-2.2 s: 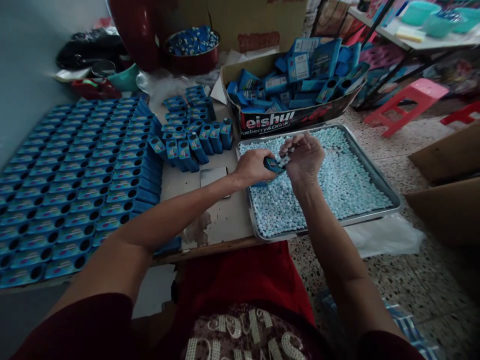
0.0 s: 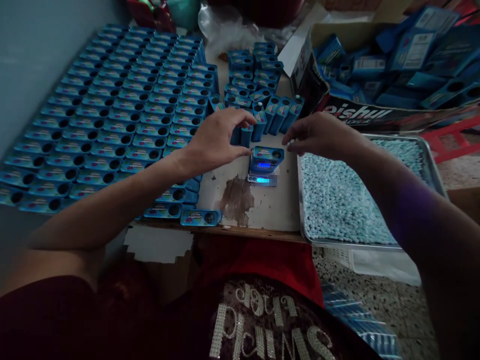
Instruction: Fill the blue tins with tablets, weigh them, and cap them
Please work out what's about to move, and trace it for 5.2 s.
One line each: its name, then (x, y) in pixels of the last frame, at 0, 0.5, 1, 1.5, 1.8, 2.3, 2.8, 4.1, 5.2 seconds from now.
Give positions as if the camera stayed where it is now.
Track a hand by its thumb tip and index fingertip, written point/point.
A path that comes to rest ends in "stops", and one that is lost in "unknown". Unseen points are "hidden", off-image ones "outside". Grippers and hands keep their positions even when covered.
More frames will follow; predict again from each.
blue tin: (266, 159) (268, 158) (284, 150) (309, 156) (304, 151) (302, 160) (264, 173) (213, 203) (205, 202)
blue tin: (246, 133) (246, 133) (246, 133) (246, 133) (246, 133) (246, 133) (246, 133) (267, 157) (269, 159)
left hand: (258, 155)/(255, 129) (263, 162)/(265, 142) (279, 153)/(289, 146) (300, 157)/(313, 150) (304, 165)/(310, 146) (301, 174)/(308, 155) (262, 182)/(269, 169) (200, 207)/(231, 186) (205, 215)/(223, 174)
right hand: (287, 149)/(290, 138) (286, 149)/(282, 145) unknown

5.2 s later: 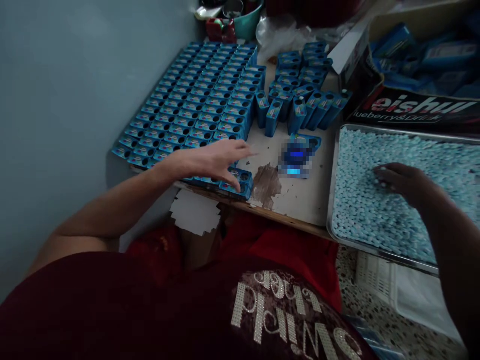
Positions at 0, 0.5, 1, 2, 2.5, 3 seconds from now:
blue tin: (303, 149) (303, 149) (323, 137) (377, 152) (301, 145) (302, 145)
left hand: (237, 189)/(257, 156) (278, 149)/(286, 121) (322, 151)/(320, 135) (365, 163)/(371, 149) (303, 154)/(298, 138) (282, 140)/(278, 128)

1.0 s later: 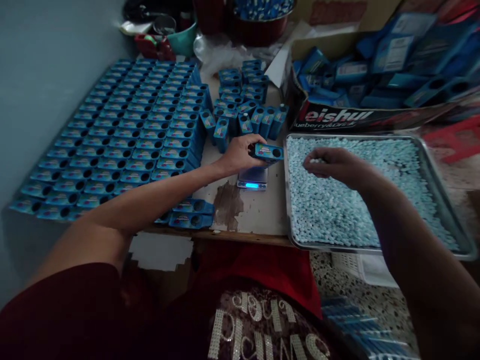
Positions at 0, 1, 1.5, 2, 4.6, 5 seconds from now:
blue tin: (268, 153) (314, 161) (251, 162) stops
left hand: (271, 165)/(267, 150) (308, 171)/(310, 158) (255, 170)/(249, 154) (231, 161)/(226, 147) (236, 175)/(238, 150) (236, 172)/(238, 147)

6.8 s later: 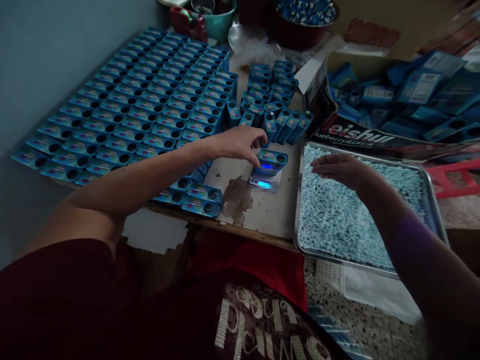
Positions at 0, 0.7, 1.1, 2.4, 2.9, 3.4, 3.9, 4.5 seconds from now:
blue tin: (272, 161) (272, 160) (276, 159) (213, 187) (210, 182) stops
blue tin: (270, 127) (270, 127) (270, 127) (269, 161) (272, 167) (272, 167) (273, 164) (276, 156)
left hand: (260, 167)/(266, 144) (260, 172)/(268, 148) (271, 166)/(279, 153) (230, 200)/(236, 179) (247, 175)/(251, 144) (258, 171)/(265, 142) (268, 167)/(274, 157) (269, 166)/(278, 149)
right hand: (309, 167)/(312, 165) (280, 158)/(277, 154) (293, 147)/(287, 146) (278, 163)/(279, 164) (313, 202)/(313, 189) (327, 194)/(330, 193) (301, 170)/(312, 168) (291, 155)/(286, 153)

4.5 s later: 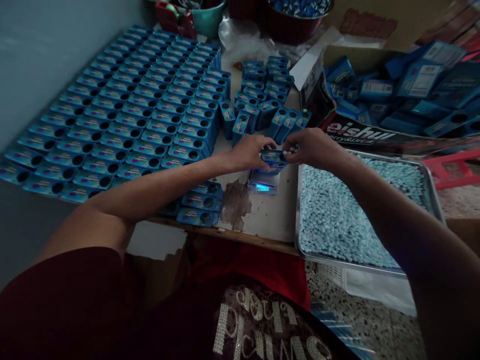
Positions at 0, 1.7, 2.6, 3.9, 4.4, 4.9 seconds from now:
left hand: (267, 168)/(276, 150) (262, 162)/(265, 143) (249, 157)/(249, 142) (260, 168)/(265, 144) (258, 171)/(264, 144) (245, 165)/(252, 140)
right hand: (289, 157)/(284, 155) (310, 175)/(312, 173) (309, 156)/(309, 152) (320, 194)/(318, 191) (297, 160)/(296, 158) (307, 160)/(307, 159)

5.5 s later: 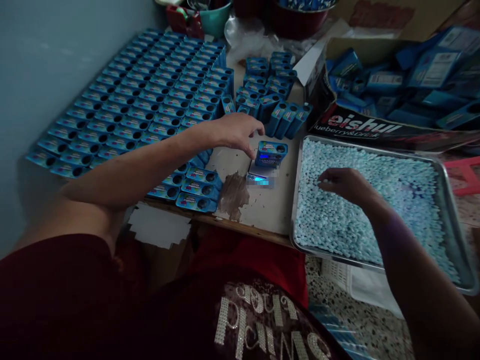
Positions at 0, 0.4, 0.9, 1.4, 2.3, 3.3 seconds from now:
blue tin: (243, 110) (243, 110) (243, 110) (243, 110) (243, 110) (239, 122)
left hand: (258, 160)/(262, 137) (257, 162)/(265, 138) (259, 162)/(269, 140) (261, 161)/(271, 140) (262, 164)/(272, 146) unknown
right hand: (319, 184)/(318, 183) (306, 159)/(309, 158) (280, 148)/(280, 146) (292, 137)/(293, 134) (277, 142)/(281, 142) (255, 125)/(246, 115)

